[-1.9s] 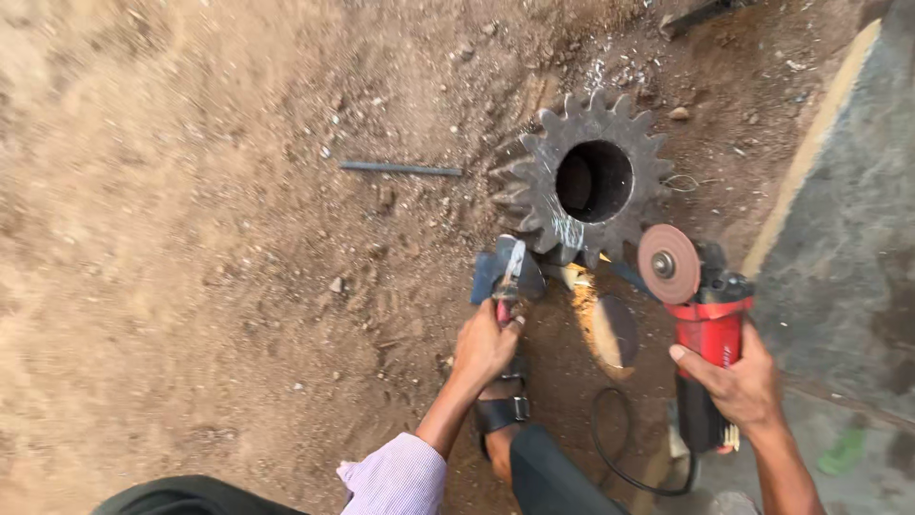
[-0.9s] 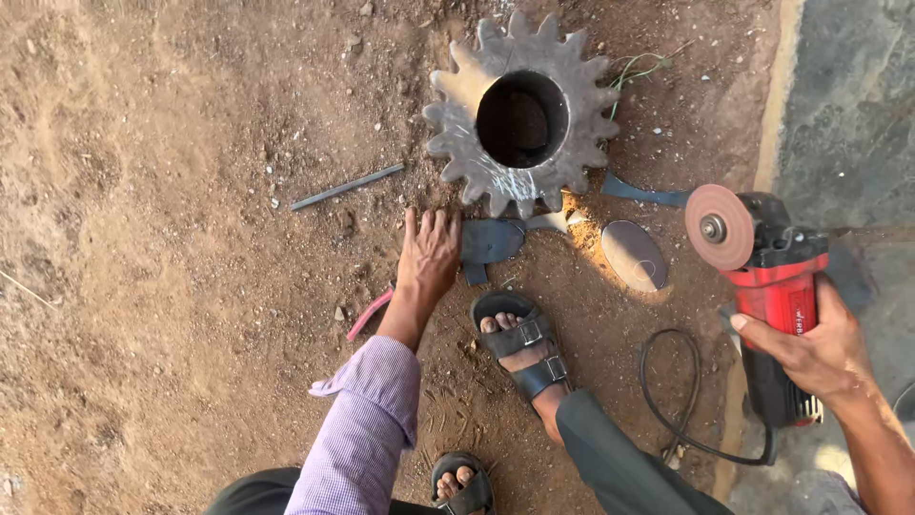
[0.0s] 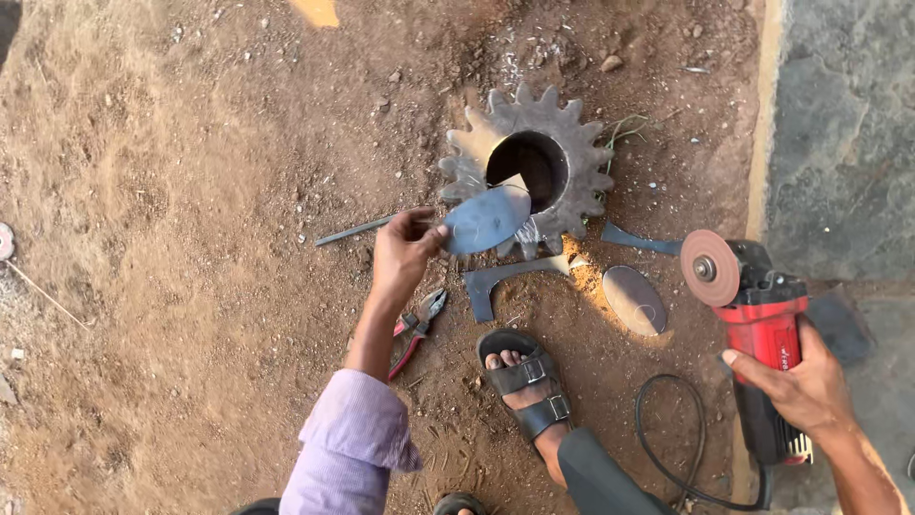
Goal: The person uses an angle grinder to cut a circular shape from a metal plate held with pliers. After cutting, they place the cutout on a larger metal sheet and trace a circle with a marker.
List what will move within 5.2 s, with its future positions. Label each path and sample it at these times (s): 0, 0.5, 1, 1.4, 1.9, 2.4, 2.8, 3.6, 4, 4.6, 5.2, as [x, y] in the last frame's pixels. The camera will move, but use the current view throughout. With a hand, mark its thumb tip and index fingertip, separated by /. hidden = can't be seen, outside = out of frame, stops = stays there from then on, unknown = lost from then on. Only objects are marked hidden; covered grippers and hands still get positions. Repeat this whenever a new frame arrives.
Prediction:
red and black angle grinder: [762, 340] [760, 315] [755, 314] [750, 321] [754, 319] [725, 286] [682, 249] [695, 226] [704, 227] [713, 226] [713, 208]
red-handled pliers: [413, 329] [413, 329] [455, 335] [450, 313] [448, 314] [439, 305] [448, 309] [443, 310] [446, 312] [458, 314] [458, 313]
oval blue-gray metal plate: [485, 220] [493, 215] [493, 215] [493, 215] [485, 246] [503, 242] [526, 239] [538, 230] [541, 234] [548, 236] [550, 233]
left hand: [442, 225]/[435, 210] [415, 343]/[406, 341] [476, 346]/[483, 336] [475, 328]/[479, 317] [470, 322]/[461, 323] [470, 320]/[459, 323] [493, 317]/[483, 319] [499, 309]/[498, 314] [507, 316]/[509, 314] [518, 318]/[517, 315] [516, 314]/[518, 309]
right hand: [732, 359]/[766, 327] [731, 336]/[764, 316] [724, 340]/[752, 305] [721, 343]/[751, 310] [724, 338]/[754, 306] [700, 317]/[726, 266] [662, 286]/[671, 217] [678, 268]/[696, 204] [689, 266]/[713, 210] [696, 266]/[711, 206] [702, 251]/[707, 192]

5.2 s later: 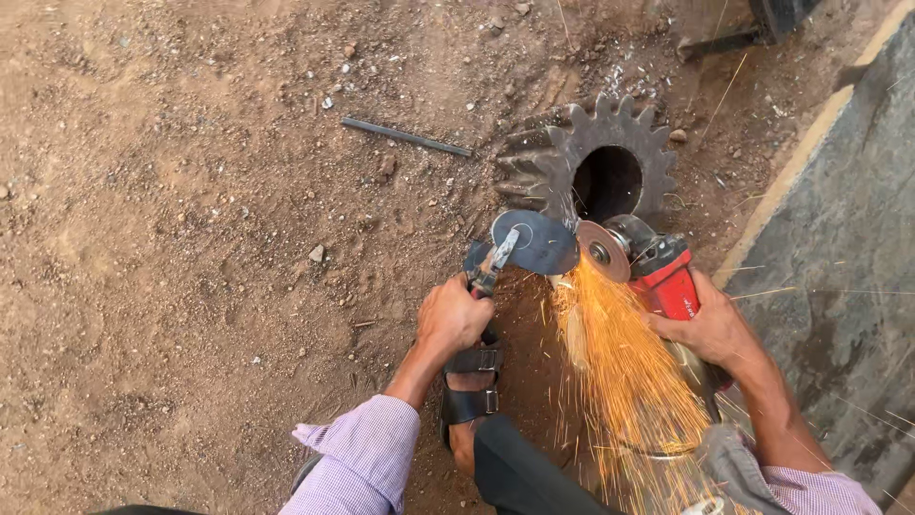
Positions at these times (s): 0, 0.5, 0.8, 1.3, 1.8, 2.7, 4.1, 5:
red and black angle grinder: [669, 292] [674, 285] [669, 305] [651, 325] [645, 341] [649, 338] [626, 352] [636, 338]
red-handled pliers: [485, 280] [489, 279] [486, 284] [486, 291] [505, 303] [510, 305] [472, 286] [492, 288]
oval blue-gray metal plate: [536, 242] [541, 241] [535, 244] [531, 247] [536, 251] [541, 254] [522, 258] [524, 259]
left hand: [480, 300]/[475, 294] [483, 295]/[476, 293] [484, 302]/[477, 299] [489, 307]/[483, 306] [516, 310]/[508, 316] [520, 315]/[514, 320] [481, 276]/[474, 266] [509, 268]/[488, 276]
right hand: [647, 320]/[667, 277] [655, 315]/[675, 272] [645, 332]/[664, 291] [628, 349]/[653, 319] [620, 355]/[645, 327] [627, 356]/[652, 328] [601, 370]/[621, 338] [618, 382]/[682, 303]

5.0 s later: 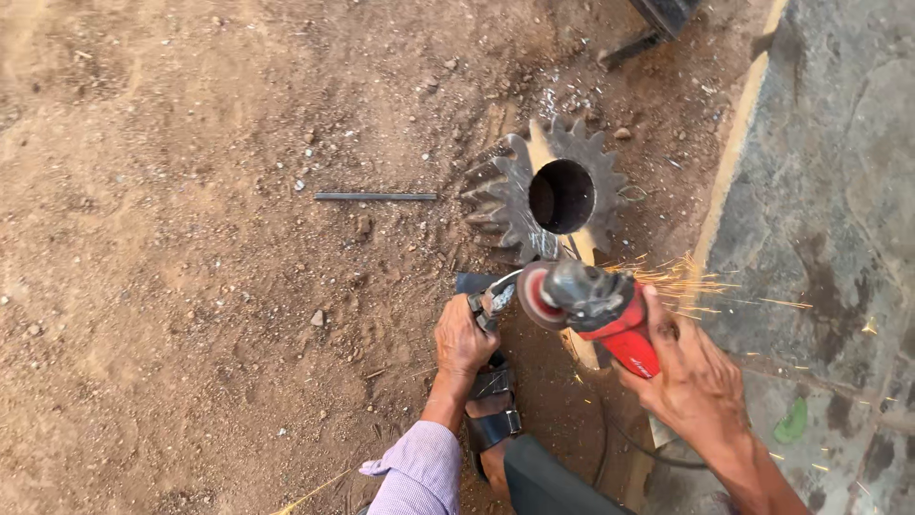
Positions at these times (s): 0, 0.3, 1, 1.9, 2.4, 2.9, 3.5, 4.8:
red and black angle grinder: [623, 329] [642, 321] [652, 304] [653, 314] [628, 332] [656, 332] [660, 335] [638, 331]
red-handled pliers: [483, 315] [485, 315] [484, 321] [483, 320] [478, 323] [490, 320] [492, 319] [470, 332]
oval blue-gray metal plate: [506, 280] [519, 280] [520, 290] [528, 284] [509, 293] [538, 284] [538, 284] [495, 259]
left hand: [494, 292]/[477, 304] [495, 300]/[479, 303] [494, 304]/[477, 306] [492, 299]/[477, 308] [486, 304]/[475, 306] [501, 301]/[480, 308] [503, 299]/[481, 307] [490, 334]/[443, 322]
right hand: [620, 376]/[653, 286] [631, 364]/[673, 272] [649, 354]/[659, 246] [647, 359]/[679, 268] [621, 370]/[657, 282] [635, 360]/[654, 302] [643, 364]/[688, 282] [619, 348]/[631, 318]

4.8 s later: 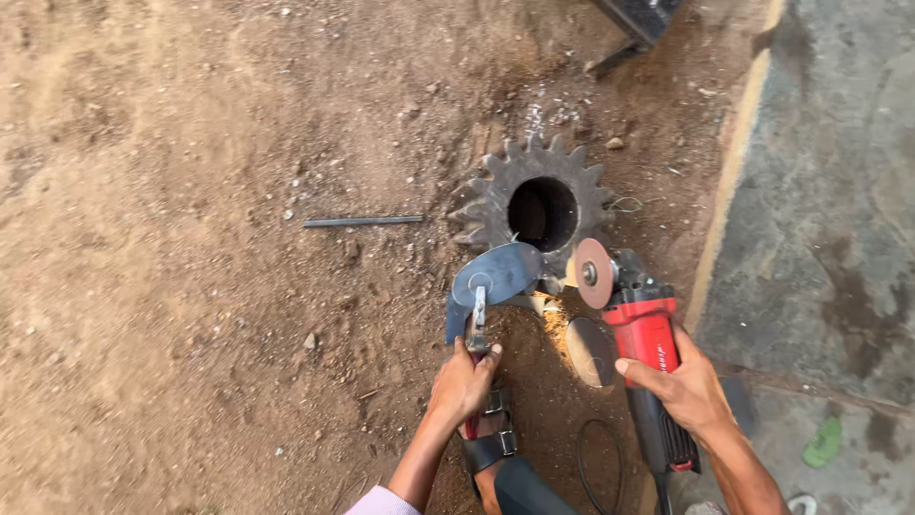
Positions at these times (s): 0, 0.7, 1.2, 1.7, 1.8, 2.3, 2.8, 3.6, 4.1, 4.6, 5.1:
red and black angle grinder: [645, 343] [635, 354] [645, 347] [636, 313] [641, 309] [666, 280] [688, 252] [700, 212] [655, 205] [696, 259] [683, 297]
red-handled pliers: [476, 346] [422, 348] [423, 325] [457, 350] [472, 349] [495, 332] [507, 328] [506, 322] [511, 320] [511, 327] [511, 333]
oval blue-gray metal plate: [497, 273] [487, 259] [485, 268] [504, 283] [514, 279] [538, 264] [553, 259] [556, 253] [558, 255] [558, 260] [556, 264]
left hand: [494, 349]/[450, 337] [449, 347]/[430, 341] [429, 336]/[413, 339] [461, 357]/[453, 355] [473, 357]/[469, 358] [492, 349]/[490, 338] [507, 346]/[501, 336] [510, 337]/[503, 329] [512, 337]/[502, 328] [509, 338]/[501, 331] [509, 347]/[502, 339]
right hand: [624, 362]/[638, 330] [615, 368]/[628, 342] [626, 367]/[638, 336] [621, 345]/[631, 295] [624, 341]/[636, 291] [650, 313]/[660, 262] [676, 293]/[687, 241] [700, 261]/[700, 170] [687, 261]/[653, 157] [684, 294]/[691, 253] [670, 319]/[681, 290]

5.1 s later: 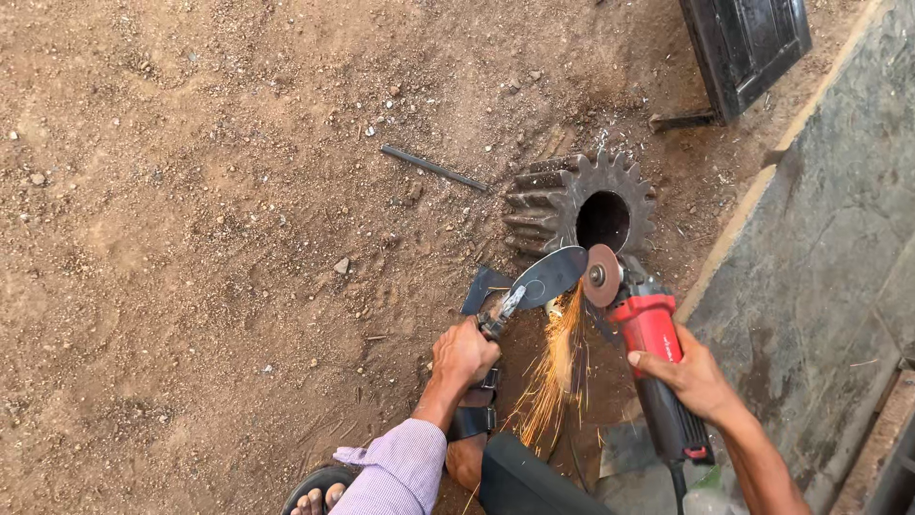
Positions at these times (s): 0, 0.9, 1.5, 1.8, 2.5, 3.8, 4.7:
red and black angle grinder: [649, 340] [673, 311] [604, 382] [563, 353] [573, 351] [590, 371] [592, 379]
red-handled pliers: [492, 326] [496, 330] [420, 238] [403, 233] [386, 213] [411, 319] [416, 295]
oval blue-gray metal plate: [548, 278] [551, 294] [504, 256] [473, 252] [479, 251] [494, 281] [498, 247]
left hand: [488, 339]/[478, 329] [495, 339]/[481, 325] [418, 253]/[412, 227] [404, 242]/[391, 219] [387, 202]/[389, 188] [423, 334]/[416, 335] [417, 321]/[399, 264]
right hand: [636, 355]/[646, 334] [665, 347]/[710, 271] [577, 387]/[635, 358] [534, 381]/[598, 335] [549, 378]/[611, 329] [576, 379]/[588, 357] [579, 382]/[591, 362]

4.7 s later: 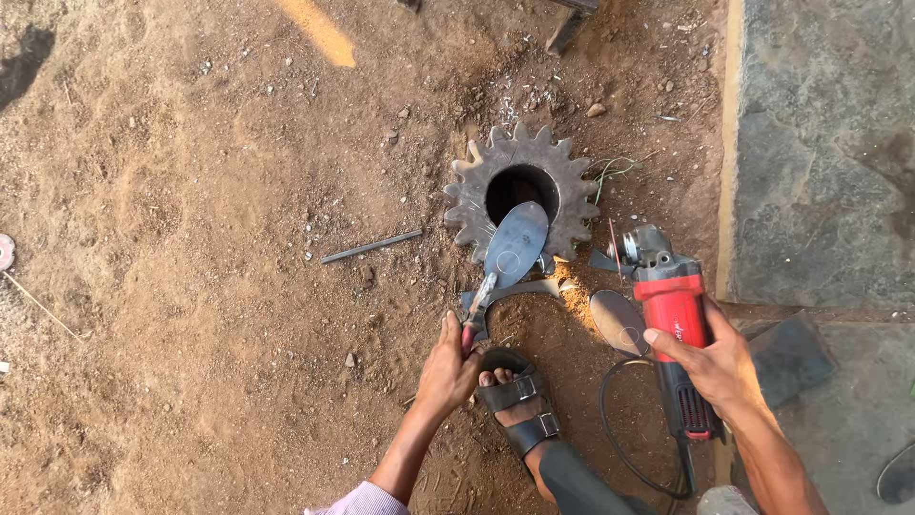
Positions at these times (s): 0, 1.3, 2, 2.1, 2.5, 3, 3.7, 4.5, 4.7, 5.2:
red and black angle grinder: [672, 322] [654, 317] [596, 256] [596, 246] [604, 259] [637, 268] [655, 301] [684, 325] stops
red-handled pliers: [469, 329] [490, 354] [466, 351] [462, 350] [454, 349] [458, 341] [451, 341] [465, 329] [459, 333] [460, 324]
oval blue-gray metal plate: [516, 245] [504, 259] [487, 265] [490, 261] [490, 262] [501, 256] [476, 263] [504, 254] stops
left hand: [479, 351]/[443, 311] [489, 351]/[517, 344] [462, 347]/[492, 338] [457, 349]/[487, 339] [450, 348]/[472, 344] [456, 341]/[472, 338] [457, 361]/[452, 346] [479, 352]/[459, 323] [464, 345]/[469, 331] [471, 345]/[446, 318]
right hand: [651, 334]/[668, 302] [635, 347]/[683, 269] [592, 297]/[604, 216] [591, 285]/[606, 202] [596, 293]/[612, 229] [630, 295]/[631, 266] [643, 320]/[651, 289] [671, 341]/[680, 306] [668, 342]/[679, 307] [664, 337]/[674, 308]

